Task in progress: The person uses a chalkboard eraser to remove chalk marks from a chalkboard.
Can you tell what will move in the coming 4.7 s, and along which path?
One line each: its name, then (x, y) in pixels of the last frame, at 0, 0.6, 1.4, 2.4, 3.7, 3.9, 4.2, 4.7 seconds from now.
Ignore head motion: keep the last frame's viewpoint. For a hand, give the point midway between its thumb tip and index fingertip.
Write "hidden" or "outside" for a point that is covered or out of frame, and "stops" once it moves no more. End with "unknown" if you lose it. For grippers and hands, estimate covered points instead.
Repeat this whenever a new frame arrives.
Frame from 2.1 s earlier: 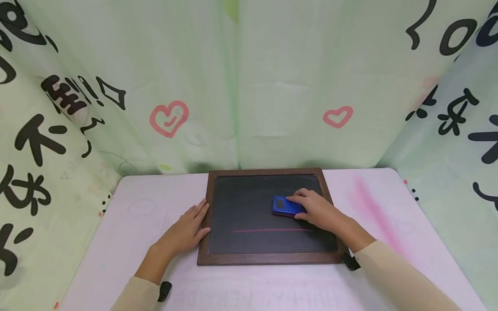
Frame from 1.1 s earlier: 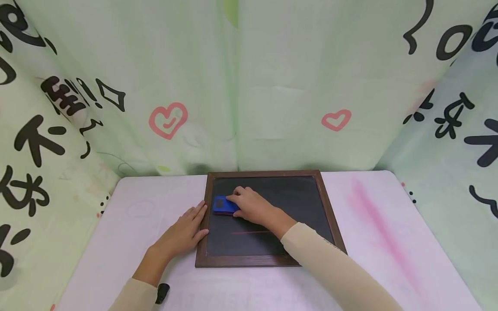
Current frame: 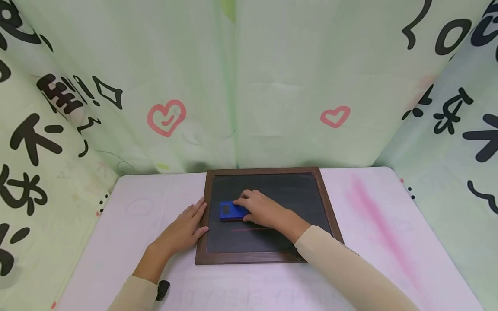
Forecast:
blue chalkboard eraser: (237, 211) (269, 209) (303, 211) (303, 225) (248, 230) (235, 232) (222, 237) (228, 237)
right hand: (244, 210) (277, 208) (310, 211) (310, 224) (254, 228) (243, 230) (231, 235) (239, 235)

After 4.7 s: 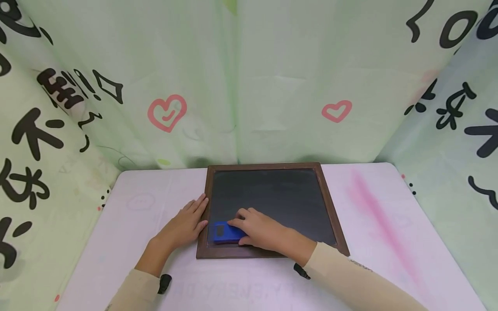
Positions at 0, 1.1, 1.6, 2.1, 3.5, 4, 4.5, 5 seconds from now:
blue chalkboard eraser: (230, 232) (310, 225) (301, 224) (264, 222) (263, 225) (301, 228) (311, 229) (311, 219)
right hand: (240, 231) (317, 224) (308, 222) (271, 221) (271, 223) (309, 227) (319, 228) (320, 218)

